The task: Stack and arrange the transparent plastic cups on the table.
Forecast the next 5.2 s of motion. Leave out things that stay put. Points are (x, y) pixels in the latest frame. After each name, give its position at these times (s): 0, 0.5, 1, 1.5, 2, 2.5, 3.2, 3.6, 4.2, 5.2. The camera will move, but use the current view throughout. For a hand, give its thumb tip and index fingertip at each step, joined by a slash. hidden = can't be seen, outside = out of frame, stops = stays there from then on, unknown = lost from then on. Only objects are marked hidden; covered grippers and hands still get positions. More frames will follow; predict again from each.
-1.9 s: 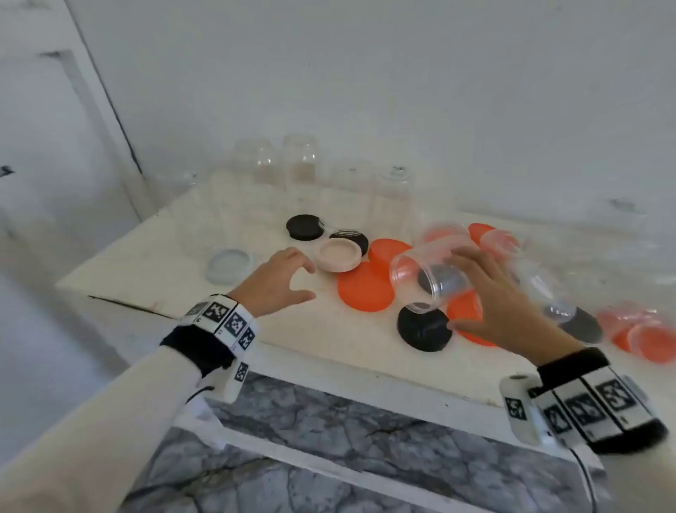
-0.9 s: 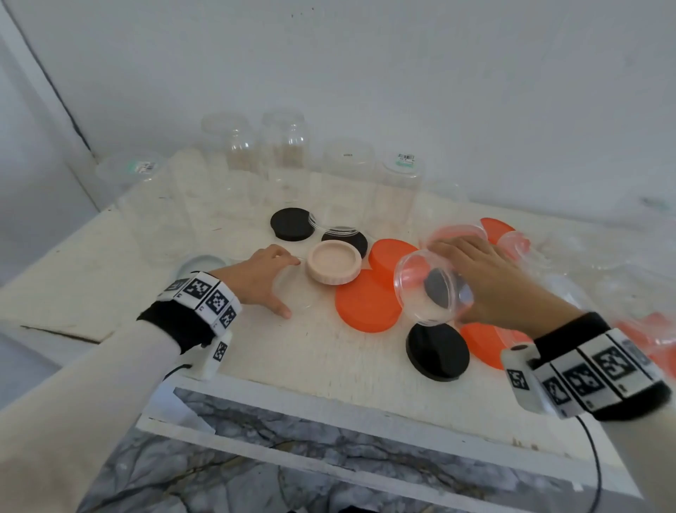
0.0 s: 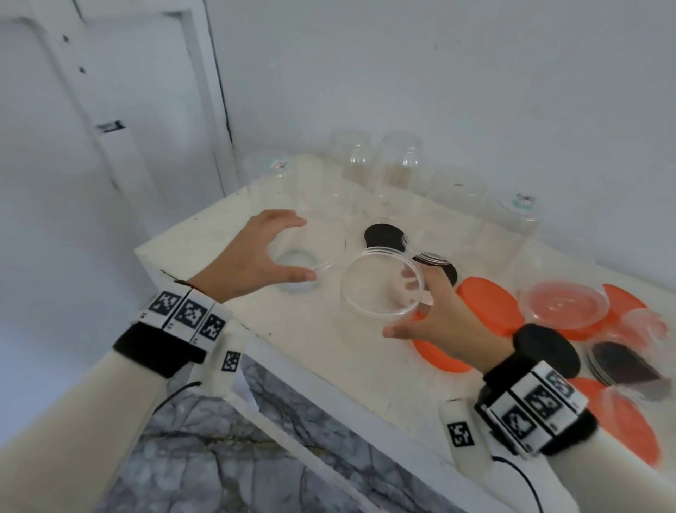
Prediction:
clear plastic jar: (380, 304) (382, 298) (381, 300) (367, 299) (361, 306) (362, 307) (360, 307) (380, 299) (615, 224) (586, 229)
clear plastic lid: (309, 244) (370, 270) (379, 274) (369, 271) (364, 282) (364, 283) (361, 281) (382, 283) outside (613, 213)
left hand: (316, 275)/(310, 221) (379, 310)/(376, 245) (384, 317)/(381, 242) (382, 325)/(360, 255) (372, 325)/(370, 258) (369, 323)/(364, 257) (371, 325)/(363, 261) (377, 326)/(391, 251) (508, 211)/(508, 193) (554, 215)/(539, 197)
right hand: (381, 331)/(401, 269) (376, 324)/(395, 270) (378, 331)/(395, 269) (366, 308)/(347, 221) (386, 317)/(325, 265) (375, 318)/(326, 261) (370, 324)/(326, 258) (386, 326)/(351, 249) (606, 273)/outside (596, 235)/(609, 187)

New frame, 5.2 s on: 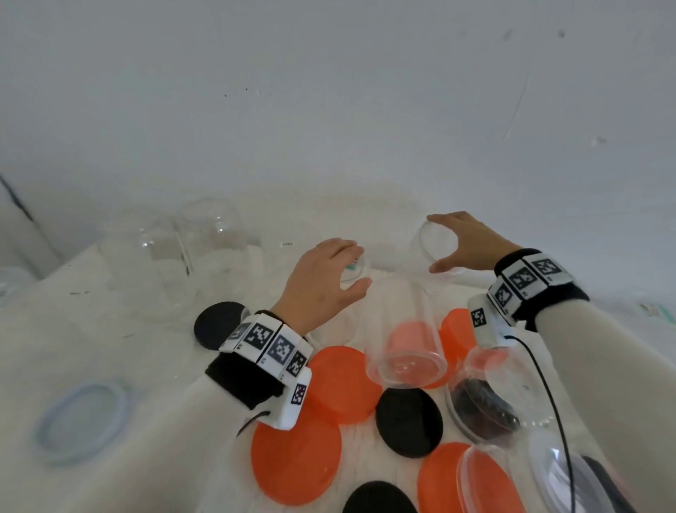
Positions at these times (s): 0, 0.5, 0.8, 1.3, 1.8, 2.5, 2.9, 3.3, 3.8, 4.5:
clear plastic jar: (405, 333) (405, 333) (405, 333) (405, 333) (405, 333) (407, 317) (421, 322) (375, 321) (172, 410) (157, 432)
clear plastic lid: hidden hidden hidden hidden (183, 360) (171, 354) (176, 355) (157, 345) (6, 409) (78, 451)
left hand: (369, 278)/(362, 248) (368, 278)/(364, 247) (374, 276)/(362, 240) (259, 299)/(266, 280) (183, 384)/(189, 327) (164, 391)/(164, 325) (168, 389)/(168, 325) (156, 382)/(156, 312) outside/(33, 354) outside/(108, 386)
right hand: (428, 270)/(429, 217) (425, 266)/(423, 238) (425, 250)/(427, 221) (399, 297)/(413, 256) (370, 317)/(403, 287) (381, 319)/(442, 284) (384, 343)/(461, 296) (319, 363)/(416, 297) (133, 477)/(208, 360) (120, 497)/(178, 389)

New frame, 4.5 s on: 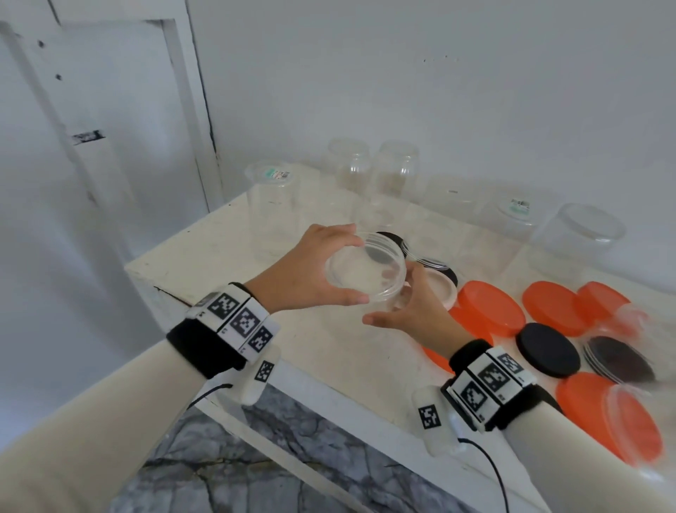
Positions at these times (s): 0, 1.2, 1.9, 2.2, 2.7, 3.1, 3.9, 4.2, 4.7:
clear plastic jar: (370, 291) (355, 299) (354, 301) (353, 299) (351, 301) (353, 301) (355, 301) (431, 297) (589, 288)
clear plastic lid: (364, 269) (356, 272) (356, 267) (354, 268) (352, 275) (354, 273) (358, 274) (439, 275) (622, 268)
left hand: (370, 300)/(367, 242) (367, 314)/(352, 254) (360, 315)/(348, 258) (361, 314)/(348, 255) (361, 318)/(351, 254) (361, 317)/(350, 257) (367, 323)/(354, 256) (417, 318)/(418, 244) (503, 250)/(501, 206)
right hand: (360, 316)/(390, 265) (364, 302)/(321, 244) (338, 295)/(337, 241) (345, 298)/(321, 239) (348, 306)/(320, 247) (341, 303)/(324, 243) (354, 310)/(329, 243) (427, 315)/(407, 231) (586, 304)/(598, 226)

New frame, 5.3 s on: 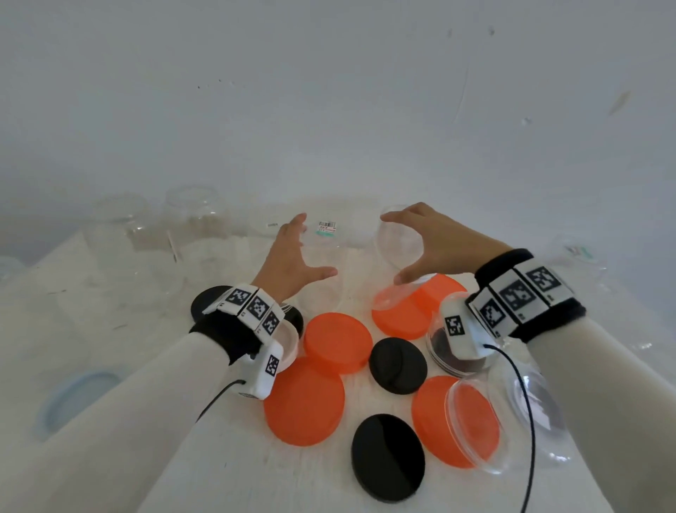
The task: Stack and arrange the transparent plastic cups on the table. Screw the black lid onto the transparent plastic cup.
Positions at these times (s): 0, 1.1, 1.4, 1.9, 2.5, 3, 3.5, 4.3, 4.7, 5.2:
clear plastic jar: (393, 264) (348, 250) (342, 241) (340, 238) (345, 234) stops
clear plastic lid: (401, 243) (348, 230) (342, 217) (341, 213) (347, 216) stops
clear jar with sticker: (324, 267) (324, 267) (324, 267) (324, 267) (297, 269) (305, 276) (315, 288) (424, 291) (475, 329) (387, 373)
pale pink lid: (281, 343) (281, 343) (281, 343) (281, 343) (281, 343) (264, 352) (215, 396) (207, 413) stops
large glossy black lid: (388, 457) (388, 457) (388, 457) (388, 457) (388, 457) (388, 457) (388, 457) (388, 453) (387, 444) (257, 356)
left hand: (335, 268)/(304, 213) (313, 273)/(284, 217) (312, 274)/(283, 215) (312, 275)/(275, 224) (276, 342)/(264, 279) (268, 379)/(271, 336) (218, 425)/(228, 367) outside/(399, 422) (390, 501)/(406, 418) (287, 421)/(269, 323)
right hand: (392, 282)/(381, 214) (342, 251)/(334, 219) (339, 238)/(337, 211) (330, 225)/(338, 207) (299, 275)/(274, 215) (331, 281)/(304, 229) (336, 319)/(365, 253) (420, 346)/(471, 276) (452, 386)/(501, 299) (375, 431)/(401, 360)

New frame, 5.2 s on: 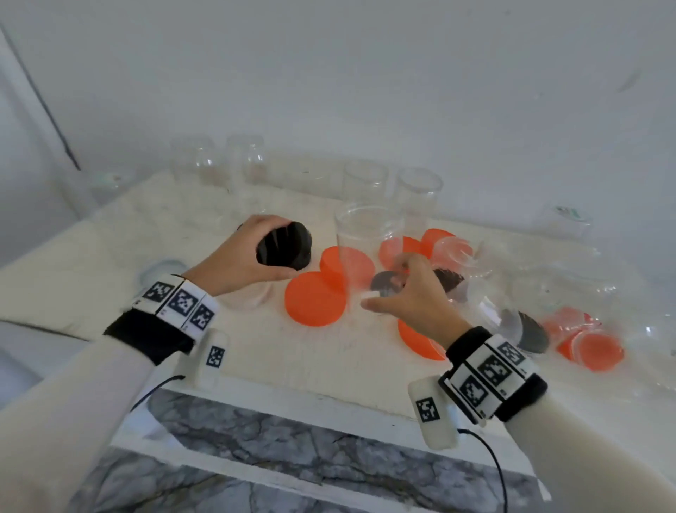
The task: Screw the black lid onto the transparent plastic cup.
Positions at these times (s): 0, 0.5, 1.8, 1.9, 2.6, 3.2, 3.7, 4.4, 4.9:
clear jar with sticker: (372, 254) (377, 280) (365, 291) (363, 291) (360, 293) (357, 293) stops
large glossy black lid: (283, 245) (296, 223) (373, 251) (370, 251) (365, 254) (362, 253) stops
left hand: (299, 270)/(294, 222) (310, 246)/(299, 196) (381, 280)/(379, 222) (375, 285)/(361, 212) (372, 292)/(365, 245) (369, 296)/(364, 244) (377, 293)/(366, 245) (371, 292)/(367, 248) (382, 293)/(364, 249)
right hand: (361, 302)/(389, 264) (364, 327)/(387, 286) (356, 330)/(382, 299) (365, 318)/(385, 267) (381, 276)/(328, 231) (372, 283)/(327, 241) (358, 279)/(330, 234) (345, 276)/(327, 237) (335, 269)/(333, 235)

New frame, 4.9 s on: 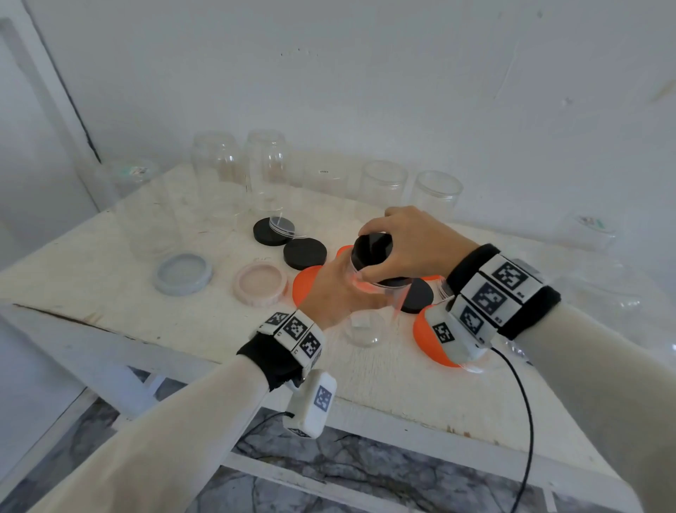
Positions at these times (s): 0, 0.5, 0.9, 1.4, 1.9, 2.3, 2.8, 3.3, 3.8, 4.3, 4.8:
clear jar with sticker: (371, 298) (366, 300) (367, 300) (365, 301) (366, 303) (366, 302) (367, 302) (368, 302) (364, 289) (495, 183) (533, 189)
large glossy black lid: (378, 257) (374, 259) (376, 260) (374, 261) (376, 261) (373, 260) (376, 262) (375, 261) (375, 244) (536, 160) (569, 171)
left hand: (404, 298)/(384, 253) (392, 304)/(381, 252) (399, 304)/(378, 254) (392, 308)/(382, 254) (396, 303)/(386, 260) (387, 306)/(377, 255) (397, 301)/(380, 257) (387, 302)/(373, 256) (387, 290)/(379, 241) (426, 216)/(415, 187) (485, 241)/(472, 216)
right hand: (356, 272)/(354, 238) (366, 285)/(344, 239) (352, 278)/(356, 242) (370, 291)/(340, 246) (352, 282)/(352, 241) (369, 291)/(344, 245) (356, 281)/(354, 236) (361, 285)/(348, 238) (365, 269)/(355, 219) (500, 188)/(528, 124) (542, 192)/(567, 146)

